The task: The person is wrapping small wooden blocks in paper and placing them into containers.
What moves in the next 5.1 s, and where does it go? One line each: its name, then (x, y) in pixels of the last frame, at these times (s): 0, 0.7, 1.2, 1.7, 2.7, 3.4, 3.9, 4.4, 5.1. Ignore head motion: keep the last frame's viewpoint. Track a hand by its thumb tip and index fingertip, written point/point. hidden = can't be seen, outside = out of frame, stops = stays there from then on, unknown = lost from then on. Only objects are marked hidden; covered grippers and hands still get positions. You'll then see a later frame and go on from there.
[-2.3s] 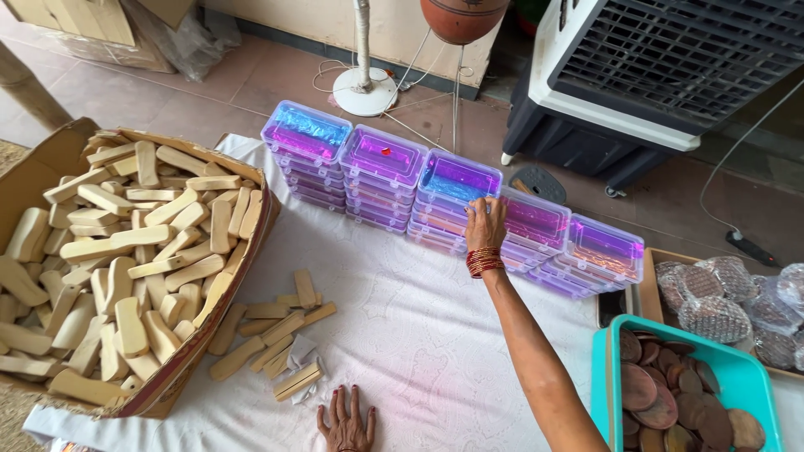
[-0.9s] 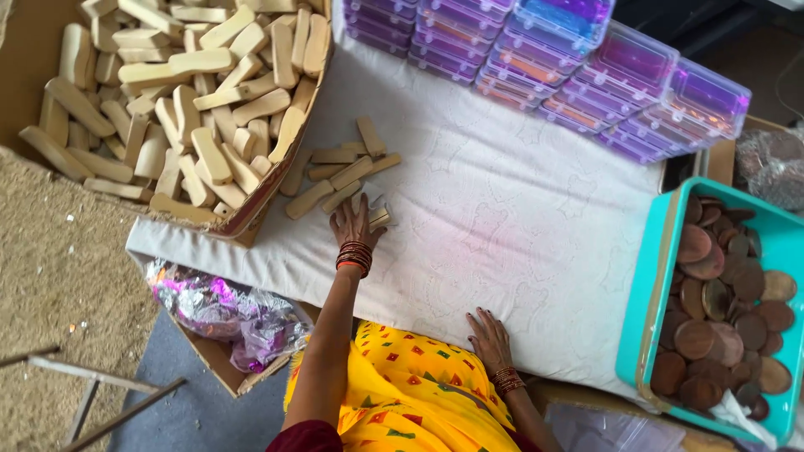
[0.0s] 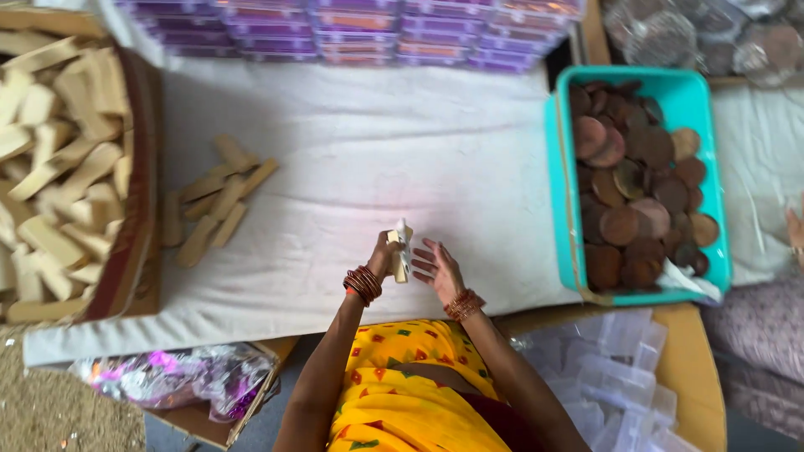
white wiping cloth: (403, 235) (481, 214) (507, 220) (473, 219) (468, 209) (501, 207) (477, 204) (471, 209) (492, 229)
pale wooden block: (401, 261) (454, 235) (462, 223) (460, 242) (478, 214) hidden hidden hidden hidden
pale wooden block: (394, 251) (444, 219) (451, 214) (456, 234) (466, 211) hidden hidden hidden hidden
left hand: (400, 243)/(397, 233) (417, 232)/(408, 213) (406, 228)/(408, 229) (430, 246)/(435, 226) (437, 218)/(431, 205) (426, 213)/(452, 202) (403, 216)/(436, 206) (400, 212)/(420, 202) (423, 235)/(432, 206)
right hand: (437, 245)/(425, 241) (468, 220)/(463, 222) (490, 217)/(497, 222) (454, 221)/(458, 210) (468, 243)/(482, 228) (462, 244)/(455, 211) (451, 251)/(461, 207) (445, 253)/(436, 217) (458, 226)/(455, 183)

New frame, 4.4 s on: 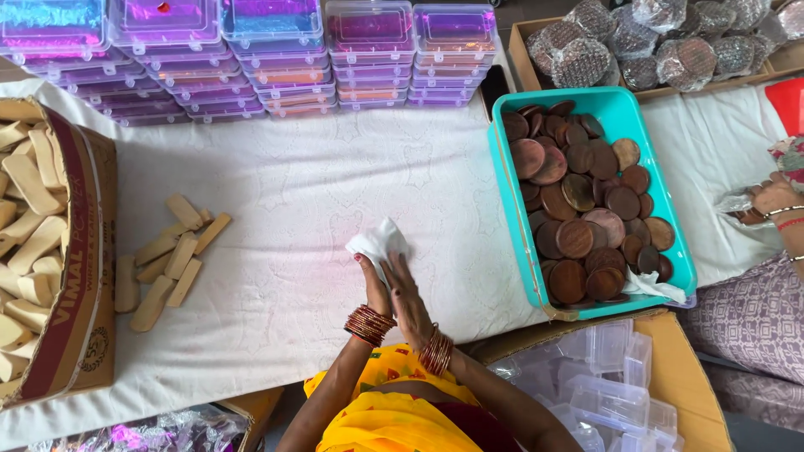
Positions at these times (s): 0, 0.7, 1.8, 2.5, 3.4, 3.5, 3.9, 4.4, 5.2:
white wiping cloth: (378, 242) (393, 249) (388, 245) (386, 250) (382, 267) (388, 241) (394, 251) (393, 232) (396, 250)
pale wooden block: hidden hidden hidden hidden (377, 240) (399, 281) (399, 279) (399, 275) (395, 225)
left hand: (356, 260)/(378, 248) (376, 279)/(386, 250) (377, 269)/(390, 244) (364, 272)/(387, 244) (347, 274)/(370, 234) (372, 284)/(390, 242) (369, 276)/(388, 247) (378, 288)/(391, 232) (365, 275)/(381, 222)
right hand: (396, 293)/(385, 259) (403, 264)/(398, 225) (409, 280)/(400, 243) (402, 294)/(400, 255) (395, 314)/(394, 270) (423, 267)/(405, 243) (418, 276)/(416, 231) (421, 265)/(415, 225) (394, 315)/(392, 260)

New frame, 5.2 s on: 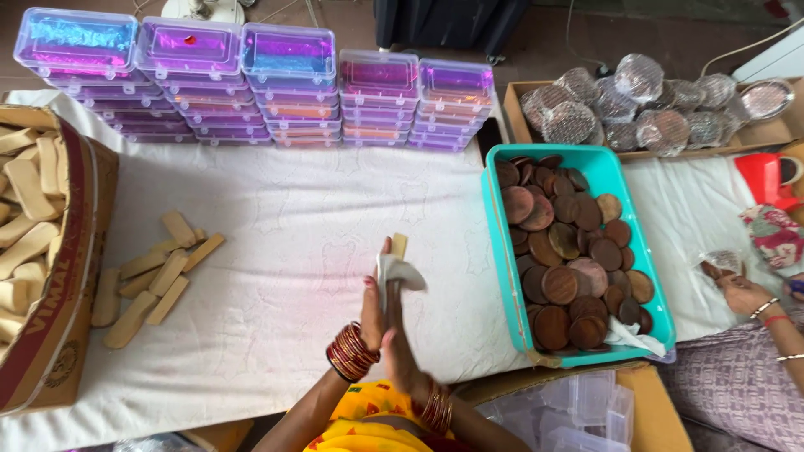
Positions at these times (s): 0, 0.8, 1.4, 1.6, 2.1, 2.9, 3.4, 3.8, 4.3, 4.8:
white wiping cloth: (398, 272) (378, 276) (388, 286) (406, 247) (422, 258) (389, 300) (386, 299) (398, 288) (397, 287) (393, 296)
pale wooden block: (398, 249) (380, 263) (384, 266) (399, 306) (406, 306) (387, 268) (387, 268) (393, 263) (393, 259) (386, 264)
pale wooden block: hidden hidden hidden hidden (382, 298) (380, 265) (378, 264) (385, 261) hidden hidden
left hand: (366, 294)/(384, 245) (354, 277)/(368, 250) (349, 270)/(376, 240) (371, 278)/(400, 259) (407, 288)/(409, 258) (370, 270)/(372, 249) (382, 272)/(373, 250) (382, 277)/(379, 257) (379, 270)/(383, 247) (374, 271)/(379, 249)
right hand: (391, 336)/(392, 282) (392, 312)/(392, 279) (380, 330)/(384, 288) (413, 279)/(415, 247) (429, 289)/(430, 260) (390, 340)/(393, 302) (389, 338)/(394, 300) (406, 322)/(405, 288) (412, 333)/(412, 291) (403, 336)/(401, 294)

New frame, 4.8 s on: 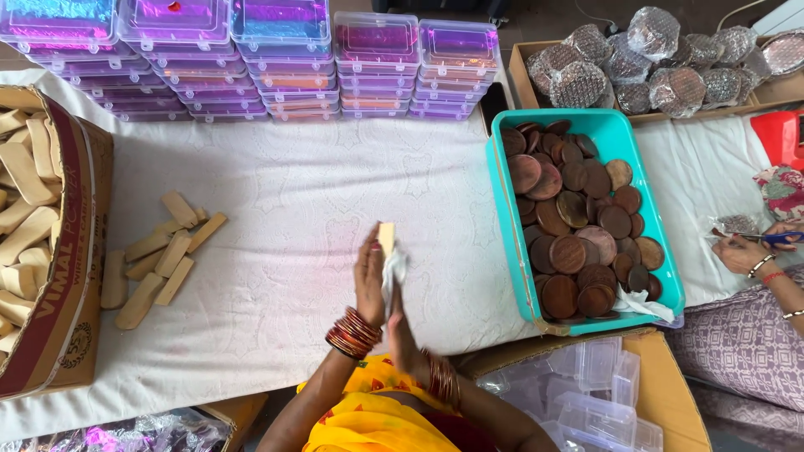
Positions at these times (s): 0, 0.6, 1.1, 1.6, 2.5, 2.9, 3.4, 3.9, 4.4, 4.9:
white wiping cloth: (393, 272) (387, 274) (382, 275) (424, 276) (448, 270) (389, 266) (387, 271) (394, 273) (401, 282) (395, 287)
pale wooden block: (386, 240) (388, 241) (386, 247) (391, 270) (388, 272) (389, 241) (382, 239) (380, 234) (384, 247) (381, 242)
pale wooden block: hidden hidden hidden (375, 274) (345, 279) stops
left hand: (373, 248)/(378, 225) (377, 246)/(383, 225) (382, 256)/(383, 233) (371, 261)/(377, 252) (390, 281)/(382, 259) (359, 248)/(396, 254) (352, 245)/(391, 252) (354, 240)/(377, 229) (368, 249)/(381, 239) (368, 249)/(366, 219)
right hand: (404, 313)/(401, 270) (392, 319)/(391, 271) (384, 319)/(386, 277) (457, 262)/(432, 258) (468, 271)/(449, 264) (390, 302)/(396, 266) (386, 304)/(392, 269) (383, 309)/(391, 272) (394, 306)/(399, 275) (394, 307)/(395, 272)

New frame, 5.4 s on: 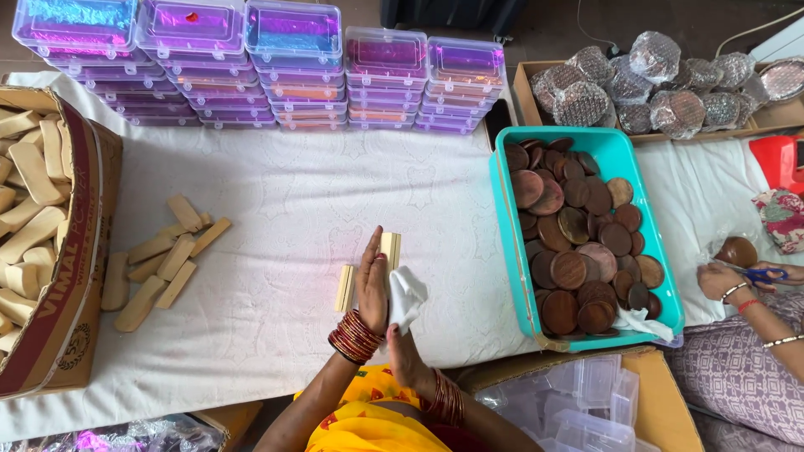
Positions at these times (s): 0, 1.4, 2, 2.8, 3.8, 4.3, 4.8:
white wiping cloth: (404, 296) (406, 284) (720, 279) (417, 261) (407, 319) (431, 264) (382, 272)
pale wooden block: (391, 251) (393, 252) (406, 277) (400, 293) (624, 254) (394, 269) (369, 261)
left hand: (377, 258)/(378, 229) (380, 257)/(379, 230) (401, 266)/(407, 248) (398, 268)/(402, 252) (588, 259)/(662, 231) (395, 252)/(404, 249) (355, 263)/(374, 250)
right hand: (399, 313)/(405, 279) (393, 315)/(407, 285) (679, 284)/(715, 287) (411, 292)/(400, 264) (442, 307)/(428, 292) (425, 286)/(420, 270) (346, 302)/(378, 272)

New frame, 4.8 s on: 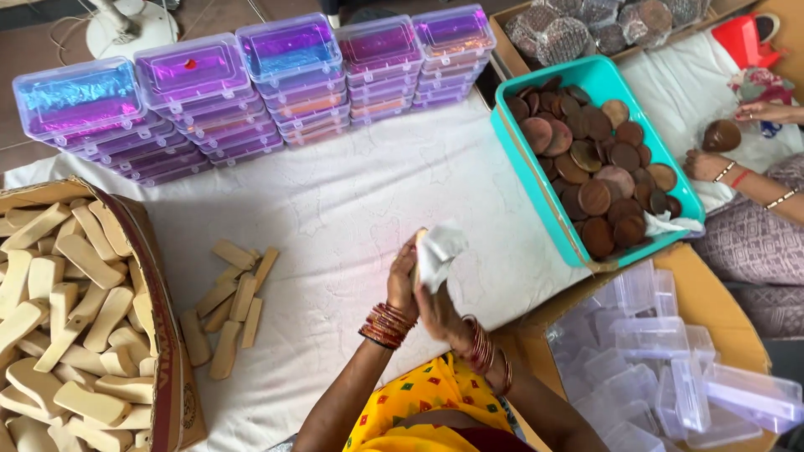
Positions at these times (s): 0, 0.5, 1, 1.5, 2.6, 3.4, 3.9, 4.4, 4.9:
white wiping cloth: (438, 251) (431, 274) (461, 266) (460, 256) (462, 205) (454, 252) (454, 256) stops
pale wooden block: (421, 245) (414, 241) (440, 226) (444, 221) (453, 243) (437, 222) stops
left hand: (410, 251)/(420, 234) (407, 245)/(412, 227) (435, 232)/(427, 212) (437, 228)/(436, 210) (445, 229)/(449, 209) (422, 227)/(429, 209) (425, 225)/(429, 210) (421, 222)/(426, 208) (416, 232)/(423, 215)
right hand: (419, 287)/(432, 252) (425, 310)/(429, 265) (462, 263)/(448, 229) (454, 283)/(453, 243) (457, 228)/(454, 208) (450, 279)/(455, 242) (449, 284)/(449, 250) (443, 285)/(439, 263) (446, 283)/(442, 250)

